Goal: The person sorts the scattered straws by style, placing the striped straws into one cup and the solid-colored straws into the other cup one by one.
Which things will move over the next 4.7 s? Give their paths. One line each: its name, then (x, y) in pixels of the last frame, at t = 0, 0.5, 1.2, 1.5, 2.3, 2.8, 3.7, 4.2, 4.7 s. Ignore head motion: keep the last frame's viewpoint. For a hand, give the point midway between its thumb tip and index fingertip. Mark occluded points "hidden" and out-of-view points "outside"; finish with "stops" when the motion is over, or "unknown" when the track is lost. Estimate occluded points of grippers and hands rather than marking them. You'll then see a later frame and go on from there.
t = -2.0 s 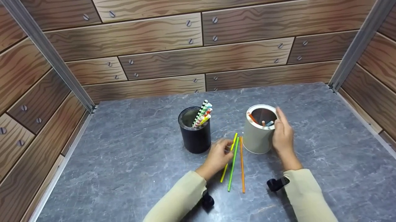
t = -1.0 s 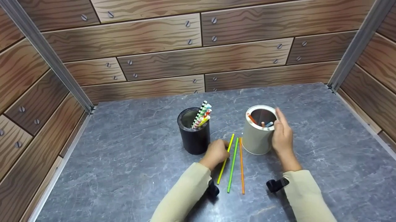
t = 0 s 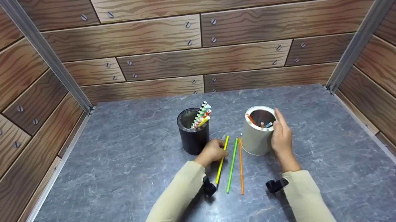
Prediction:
solid yellow straw: (222, 161) (228, 157) (233, 140) (232, 131) (228, 112) (235, 110) (260, 118) stops
left hand: (230, 155) (236, 148) (237, 134) (236, 126) (230, 113) (237, 110) (240, 114) (238, 121) (236, 130)

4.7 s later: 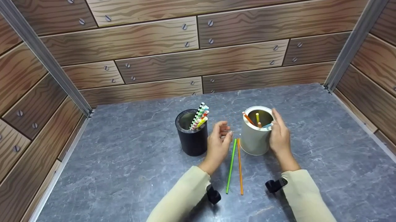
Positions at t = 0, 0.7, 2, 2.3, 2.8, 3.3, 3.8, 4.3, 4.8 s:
solid green straw: (231, 166) (231, 166) (229, 166) (228, 167) (227, 166) (228, 165) (229, 152) (229, 140) (228, 129)
left hand: (235, 130) (239, 146) (235, 157) (238, 159) (236, 157) (233, 152) (228, 139) (228, 129) (224, 123)

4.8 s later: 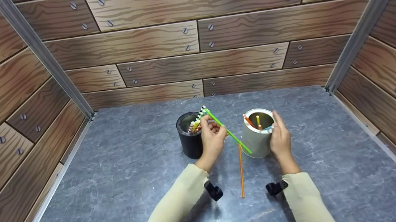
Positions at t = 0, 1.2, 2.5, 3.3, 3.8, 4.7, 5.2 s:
solid green straw: (228, 131) (231, 117) (271, 126) stops
solid orange straw: (241, 169) (241, 169) (241, 169) (241, 169) (240, 169) (233, 167) (232, 170)
left hand: (225, 126) (228, 117) (239, 138) (243, 157) (245, 159) (242, 158) (240, 157)

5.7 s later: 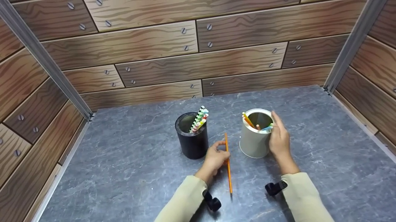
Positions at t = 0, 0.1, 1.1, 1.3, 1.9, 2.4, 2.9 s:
solid orange straw: (228, 163) (229, 162) (231, 131) (230, 126) (229, 116) (236, 116) (238, 120)
left hand: (233, 151) (233, 150) (233, 127) (233, 124) (233, 118) (238, 118) (243, 123)

